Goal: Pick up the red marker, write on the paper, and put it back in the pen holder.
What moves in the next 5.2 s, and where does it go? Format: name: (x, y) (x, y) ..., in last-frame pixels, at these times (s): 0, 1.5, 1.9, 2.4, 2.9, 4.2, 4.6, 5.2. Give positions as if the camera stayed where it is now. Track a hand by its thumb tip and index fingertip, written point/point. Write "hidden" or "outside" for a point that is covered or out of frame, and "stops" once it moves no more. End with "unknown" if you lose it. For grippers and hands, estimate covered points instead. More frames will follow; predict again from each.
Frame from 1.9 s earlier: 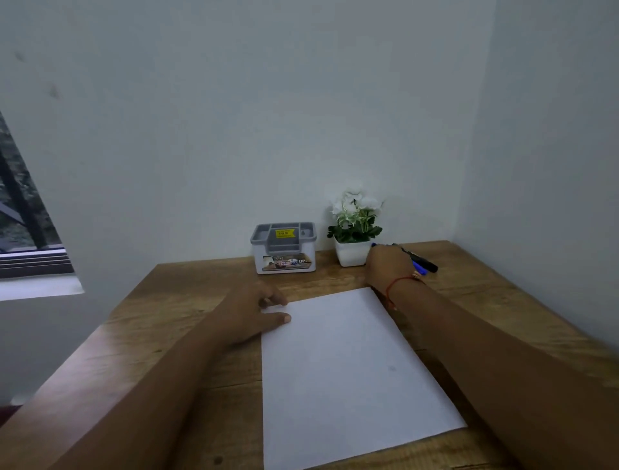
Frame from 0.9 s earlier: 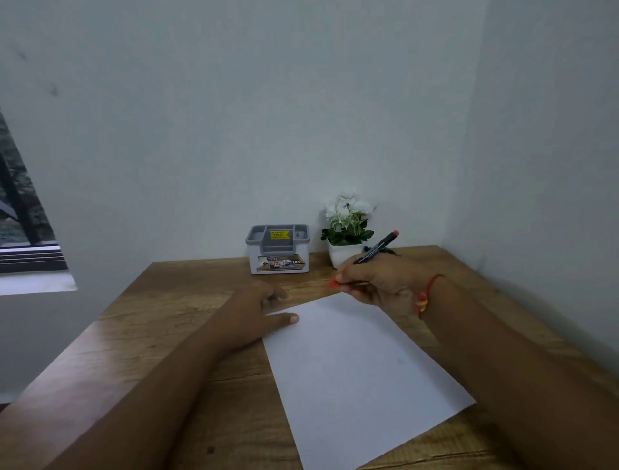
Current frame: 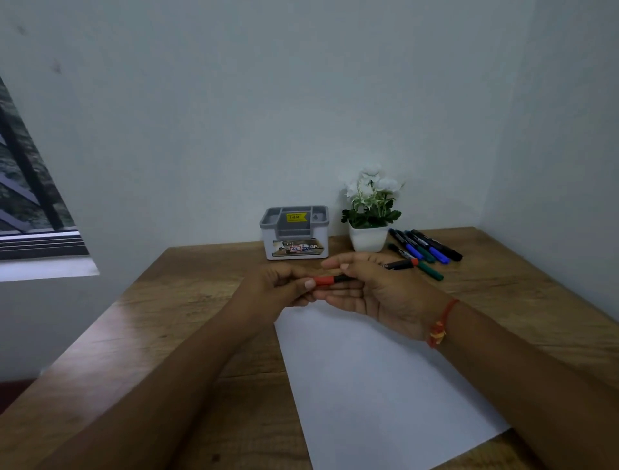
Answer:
red marker: (368, 272) (320, 261) (315, 284) (311, 291) (305, 289) stops
red marker cap: (323, 281) (258, 288) (257, 291) (253, 300) stops
left hand: (309, 283)/(317, 278) (271, 293)/(273, 281) (277, 301)/(278, 281) (269, 312)/(281, 300) stops
right hand: (340, 266)/(323, 267) (292, 255)/(286, 279) (290, 288)/(282, 303) (283, 305)/(274, 302) (279, 310)/(283, 309) (278, 309)/(279, 308) (278, 309)/(280, 307) (283, 306)/(282, 307)

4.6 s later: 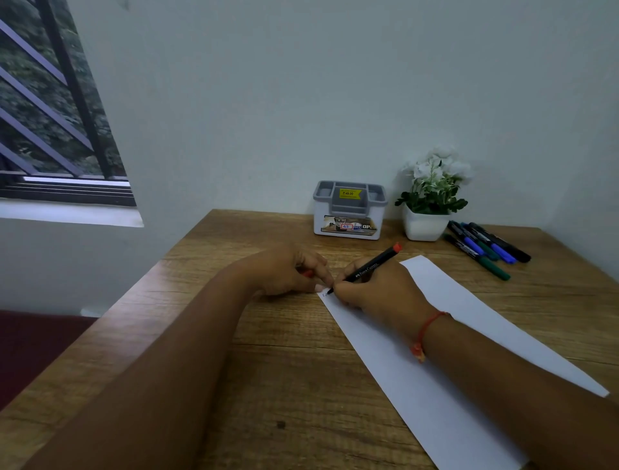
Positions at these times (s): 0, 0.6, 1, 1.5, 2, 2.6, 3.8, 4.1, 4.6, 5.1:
red marker: (366, 268) (367, 267) (368, 266) (371, 265) (378, 262) (376, 271) (380, 269) (380, 269) (380, 268) (397, 251)
left hand: (323, 289)/(338, 283) (324, 289)/(338, 282) (324, 289)/(340, 280) (324, 290)/(339, 282) (323, 289)/(341, 282) (324, 290)/(340, 283) (324, 290)/(340, 282) (323, 290)/(341, 283) (322, 290)/(339, 282) (320, 273)/(319, 248)
right hand: (335, 286)/(335, 285) (340, 284)/(338, 285) (340, 282)/(340, 283) (341, 279)/(345, 280) (350, 274)/(352, 284) (350, 283)/(347, 289) (354, 280)/(351, 286) (356, 281)/(354, 286) (354, 278)/(353, 284) (366, 254)/(369, 254)

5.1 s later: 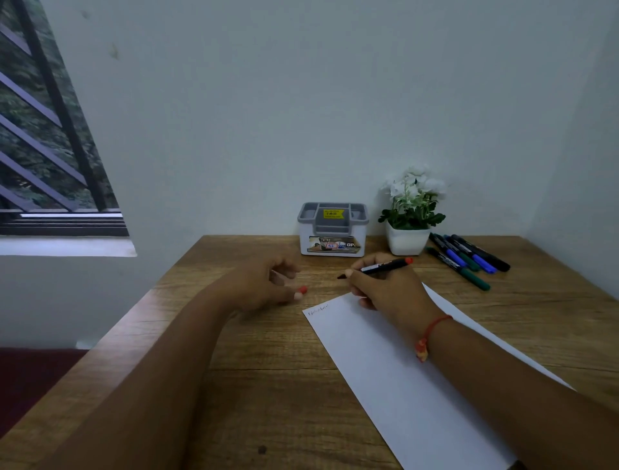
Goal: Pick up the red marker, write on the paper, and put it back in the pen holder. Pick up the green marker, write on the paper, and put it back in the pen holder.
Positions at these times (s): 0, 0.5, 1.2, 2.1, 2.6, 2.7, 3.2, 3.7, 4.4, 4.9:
red marker: (376, 268) (371, 266) (365, 258) (361, 263) (297, 197) (293, 191) (300, 189) (314, 216) stops
red marker cap: (302, 290) (301, 278) (312, 265) (328, 272) (275, 198) (273, 188) (286, 179) (314, 213) stops
green marker: (458, 268) (458, 268) (458, 268) (458, 268) (458, 268) (458, 268) (458, 268) (458, 268) (448, 263) (448, 243)
left hand: (304, 294)/(303, 270) (299, 281)/(300, 276) (311, 271)/(314, 260) (329, 283)/(324, 267) (277, 198)/(265, 188) (278, 190)/(265, 178) (290, 177)/(282, 170) (312, 218)/(317, 210) (336, 276)/(333, 262) (339, 272)/(335, 251)
right hand: (347, 272)/(350, 273) (358, 255)/(356, 264) (357, 248)/(355, 254) (347, 260)/(342, 267) (356, 256)/(353, 269) (350, 262)/(351, 275) (339, 275)/(342, 278) (336, 278)/(340, 281) (471, 267)/(471, 267) (448, 237)/(454, 239)

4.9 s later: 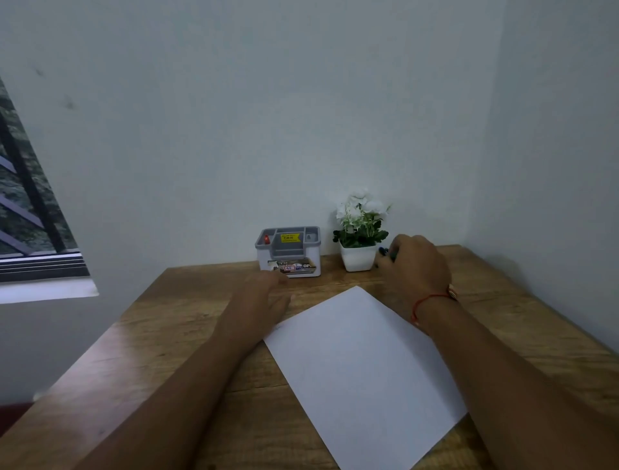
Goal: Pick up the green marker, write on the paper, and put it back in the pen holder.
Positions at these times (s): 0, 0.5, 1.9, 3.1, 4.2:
green marker: (389, 256) (352, 228) (317, 274) (320, 295) (321, 294)
green marker cap: hidden (350, 219) (271, 308) (258, 315) (257, 315)
left hand: (290, 292)/(288, 273) (296, 267)/(298, 259) (271, 309)/(266, 305) (279, 329)/(285, 317) (279, 329)/(284, 320)
right hand: (387, 251)/(393, 252) (349, 228)/(338, 223) (306, 284)/(301, 284) (297, 311)/(299, 317) (302, 308)/(309, 317)

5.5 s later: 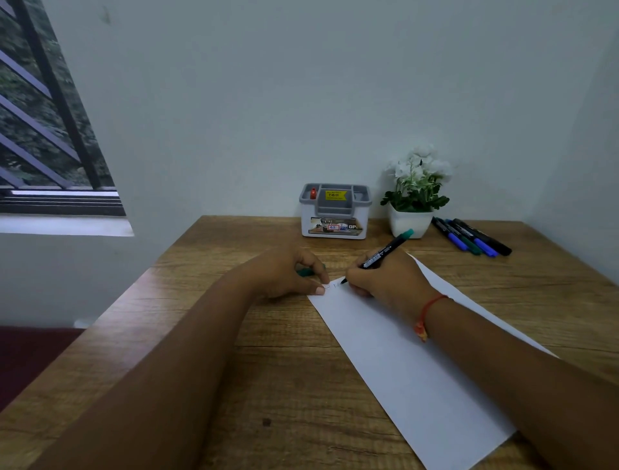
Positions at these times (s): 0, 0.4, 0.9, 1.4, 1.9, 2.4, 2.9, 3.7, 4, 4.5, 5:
green marker: (378, 256) (386, 251) (378, 247) (379, 248) (380, 248) (383, 245) (371, 251) (381, 245) (383, 245) (384, 244) (388, 243)
right hand: (354, 273)/(362, 281) (356, 264)/(361, 279) (352, 268)/(360, 280) (355, 268)/(360, 276) (357, 268)/(361, 278) (356, 265)/(357, 270) (346, 272)/(352, 272) (357, 267)/(361, 278) (358, 266)/(360, 271) (359, 266)/(359, 269) (364, 261)/(362, 265)

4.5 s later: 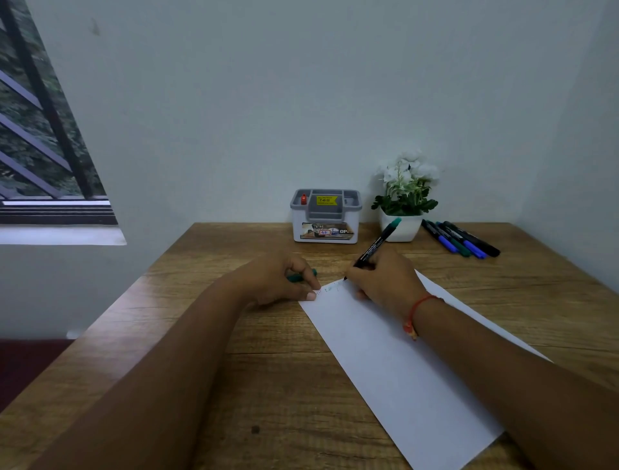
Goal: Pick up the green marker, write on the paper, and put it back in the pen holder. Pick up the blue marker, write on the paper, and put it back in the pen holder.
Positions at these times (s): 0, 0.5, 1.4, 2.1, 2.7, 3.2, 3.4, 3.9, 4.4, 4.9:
green marker: (373, 248) (377, 246) (387, 236) (370, 241) (365, 242) (337, 179) (342, 186) (348, 196) stops
green marker cap: (297, 277) (298, 277) (322, 247) (334, 249) (334, 247) (319, 173) (332, 175) (348, 192) stops
left hand: (316, 296)/(322, 288) (316, 298)/(321, 289) (319, 252)/(325, 238) (333, 259)/(334, 243) (337, 254)/(336, 240) (327, 177)/(321, 162) (338, 181)/(326, 164) (345, 207)/(331, 183) (336, 268)/(334, 252) (340, 274)/(333, 255)
right hand: (349, 270)/(349, 273) (354, 265)/(352, 269) (365, 230)/(360, 236) (364, 224)/(354, 239) (361, 227)/(353, 240) (363, 234)/(366, 254) (361, 237)/(365, 255) (361, 243)/(369, 254) (408, 252)/(436, 243) (429, 253)/(438, 247)

